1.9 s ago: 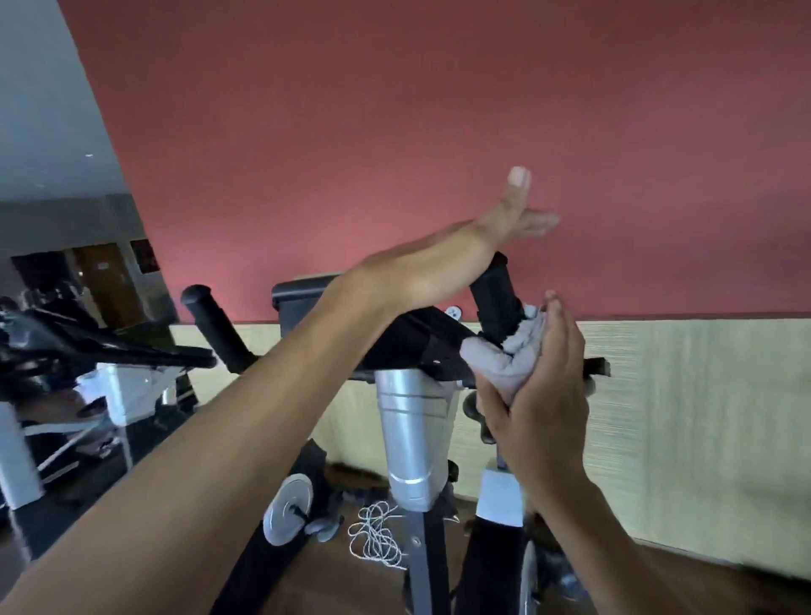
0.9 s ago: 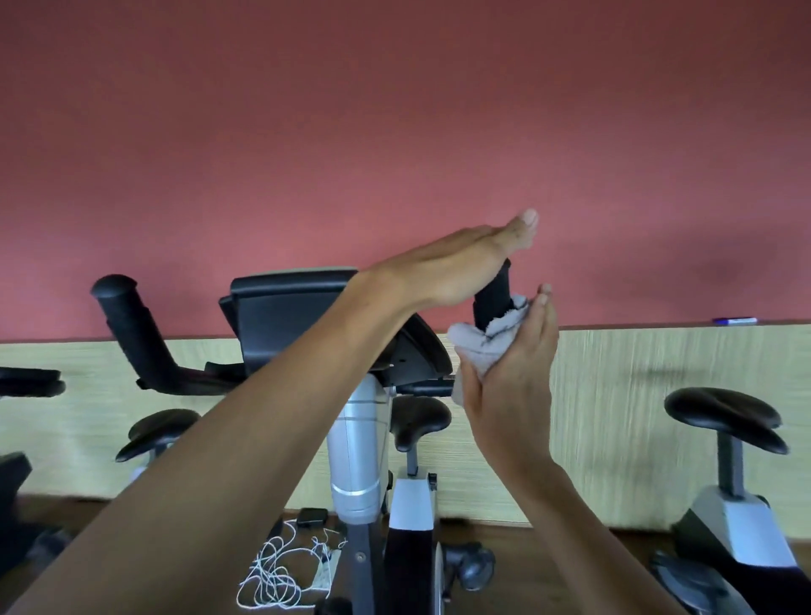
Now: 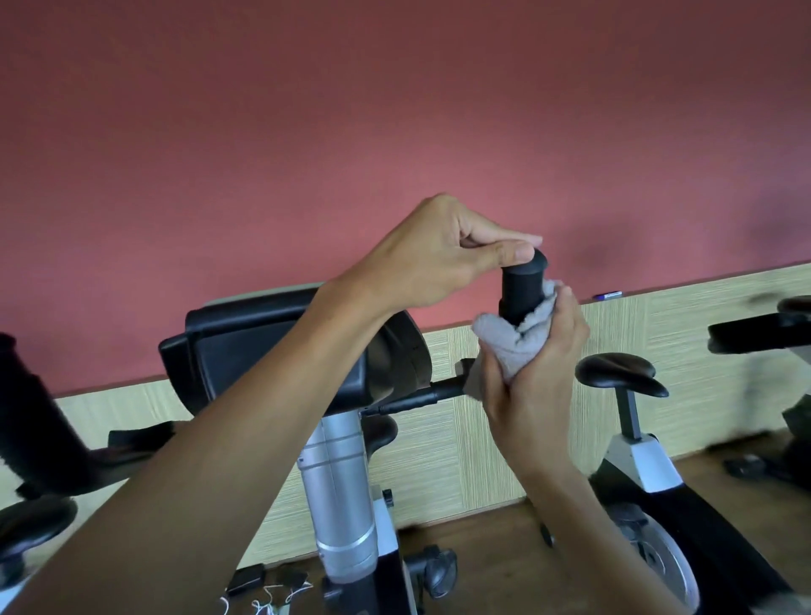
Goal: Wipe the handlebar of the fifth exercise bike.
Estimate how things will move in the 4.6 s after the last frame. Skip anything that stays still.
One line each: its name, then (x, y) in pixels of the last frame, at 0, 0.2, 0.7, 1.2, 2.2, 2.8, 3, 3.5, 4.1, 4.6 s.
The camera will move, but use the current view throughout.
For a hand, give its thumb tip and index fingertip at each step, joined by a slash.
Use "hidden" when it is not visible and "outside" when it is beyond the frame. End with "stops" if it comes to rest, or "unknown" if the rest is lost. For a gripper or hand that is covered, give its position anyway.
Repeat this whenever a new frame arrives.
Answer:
light grey cleaning cloth: (513, 342) (512, 327) (511, 339) (513, 317) (564, 403) (518, 395) (521, 400) (501, 385) (497, 379) (499, 386)
left hand: (519, 252)/(527, 241) (518, 251)/(525, 242) (519, 248)/(527, 242) (521, 248)/(528, 242) (534, 250)/(525, 236) (538, 333)/(496, 327) (545, 320)/(529, 340) (550, 320)/(542, 344) (542, 339)/(488, 330) (542, 375)/(545, 326)
right hand: (491, 344)/(558, 290) (492, 321)/(561, 278) (492, 324)/(561, 280) (493, 317)/(561, 271) (550, 410)/(570, 349) (501, 408)/(519, 336) (508, 408)/(514, 341) (488, 384)/(519, 331) (492, 373)/(548, 346) (511, 367)/(556, 354)

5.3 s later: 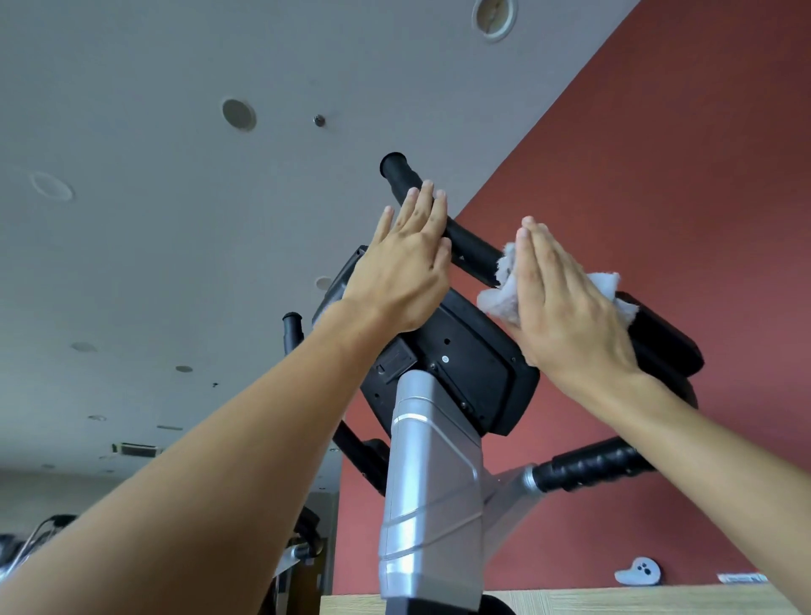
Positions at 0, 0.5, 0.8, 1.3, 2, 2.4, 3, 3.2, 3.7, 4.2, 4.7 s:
light grey cleaning cloth: (520, 294) (549, 310) (555, 300) (608, 343) (616, 332) (640, 368) (654, 383) (669, 410) (671, 421) (662, 398) (650, 377)
left hand: (439, 234)/(436, 185) (457, 249)/(458, 199) (476, 248)/(464, 203) (516, 249)/(492, 226) (541, 256)/(511, 225) (554, 268)/(523, 236) (605, 291)/(582, 265) (617, 299)/(602, 274) (615, 299)/(601, 280) (608, 304)/(595, 278) (544, 287)/(530, 263)
right hand: (541, 273)/(539, 220) (572, 296)/(569, 243) (563, 287)/(565, 238) (558, 352)/(603, 270) (553, 320)/(609, 264) (593, 350)/(655, 291) (620, 368)/(691, 318) (641, 402)/(716, 368) (640, 411)/(713, 368) (654, 394)/(697, 345) (641, 370)/(674, 321)

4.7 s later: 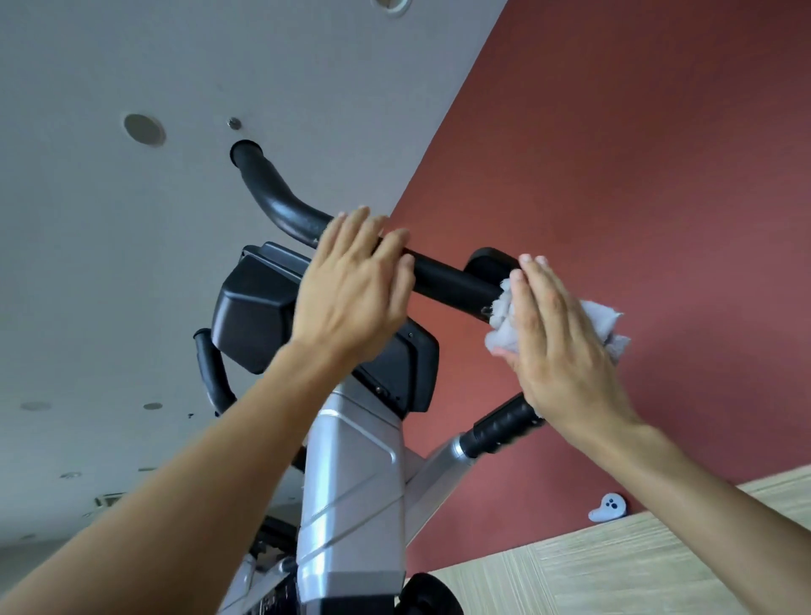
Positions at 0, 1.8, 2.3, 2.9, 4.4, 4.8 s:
light grey cleaning cloth: (526, 327) (391, 214) (346, 227) (340, 223) (404, 236) (416, 240)
left hand: (404, 257)/(397, 235) (276, 183)/(277, 201) (277, 179)/(282, 196) (276, 182)/(279, 198) (302, 203)/(288, 218) (300, 203)/(284, 213)
right hand: (518, 322)/(537, 268) (369, 195)/(339, 232) (327, 196)/(306, 241) (319, 173)/(280, 232) (390, 205)/(334, 243) (400, 207)/(338, 242)

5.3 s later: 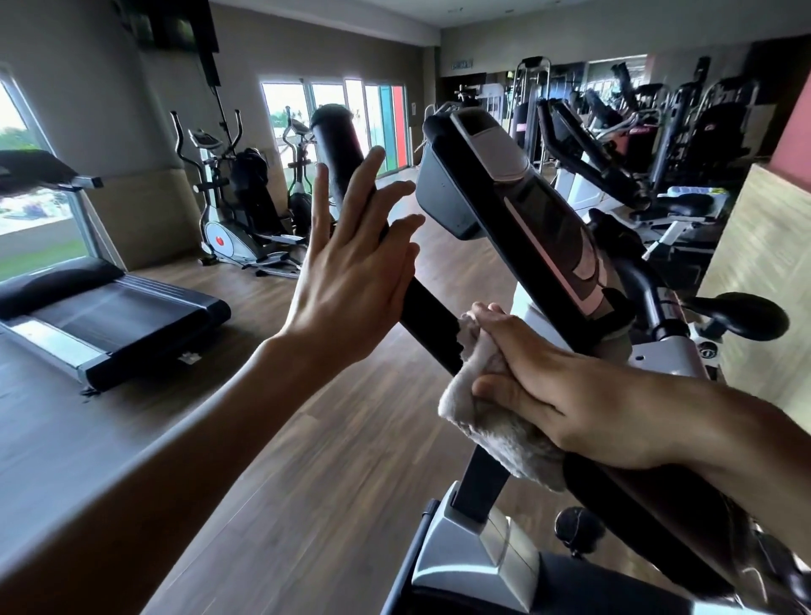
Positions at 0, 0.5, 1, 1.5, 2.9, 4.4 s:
light grey cleaning cloth: (494, 408) (476, 393) (598, 320) (573, 450) (615, 483) (729, 492)
left hand: (400, 239)/(402, 221) (415, 255)/(421, 237) (442, 292)/(436, 291) (452, 304)/(448, 302) (457, 305)/(441, 303) (598, 381)/(564, 363)
right hand: (466, 375)/(458, 294) (443, 410)/(455, 294) (570, 345)/(556, 236) (584, 460)/(518, 373) (635, 475)/(568, 390) (755, 541)/(688, 427)

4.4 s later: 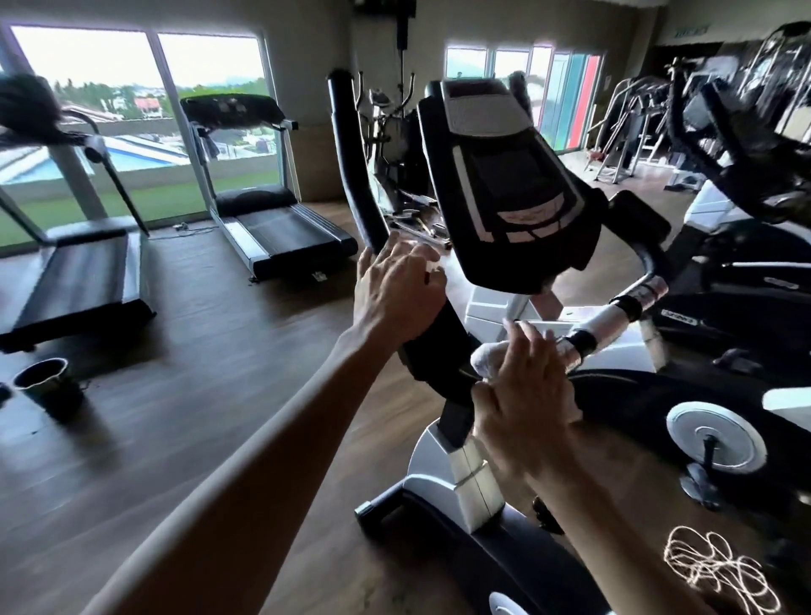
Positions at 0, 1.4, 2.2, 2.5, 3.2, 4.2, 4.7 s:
light grey cleaning cloth: (497, 363) (461, 392) (456, 393) (464, 390) (480, 376) (474, 383) (470, 393)
left hand: (434, 264)/(433, 257) (434, 265)/(420, 285) (435, 268)/(414, 270) (433, 268)/(412, 270) (439, 273)/(414, 269) (440, 282)/(413, 271) (441, 285)/(415, 272)
right hand: (482, 383)/(503, 325) (459, 394)/(480, 345) (456, 376)/(473, 357) (439, 382)/(468, 362) (469, 364)/(472, 357) (468, 369)/(470, 357) (466, 375)/(467, 354)

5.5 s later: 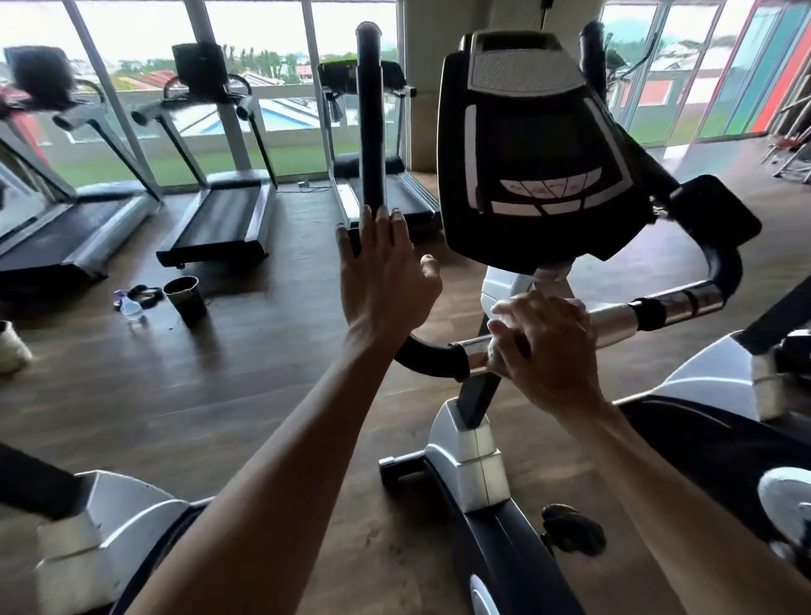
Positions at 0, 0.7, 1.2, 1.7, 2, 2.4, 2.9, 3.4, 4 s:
light grey cleaning cloth: (509, 345) (494, 341) (469, 367) (484, 374) (484, 365) (458, 362) (444, 348) (249, 387) (232, 291)
left hand: (423, 260)/(389, 214) (419, 267)/(387, 208) (416, 270)/(387, 210) (416, 271)/(386, 211) (418, 271)/(386, 213) (422, 273)/(390, 214) (384, 321)/(378, 271) (219, 360)/(223, 352) (218, 293)/(219, 296)
right hand: (497, 320)/(499, 314) (482, 323)/(478, 317) (464, 354)/(457, 333) (498, 362)/(487, 333) (484, 346)/(473, 328) (451, 336)/(448, 327) (439, 298)/(419, 314) (231, 354)/(231, 357) (226, 271)/(235, 277)

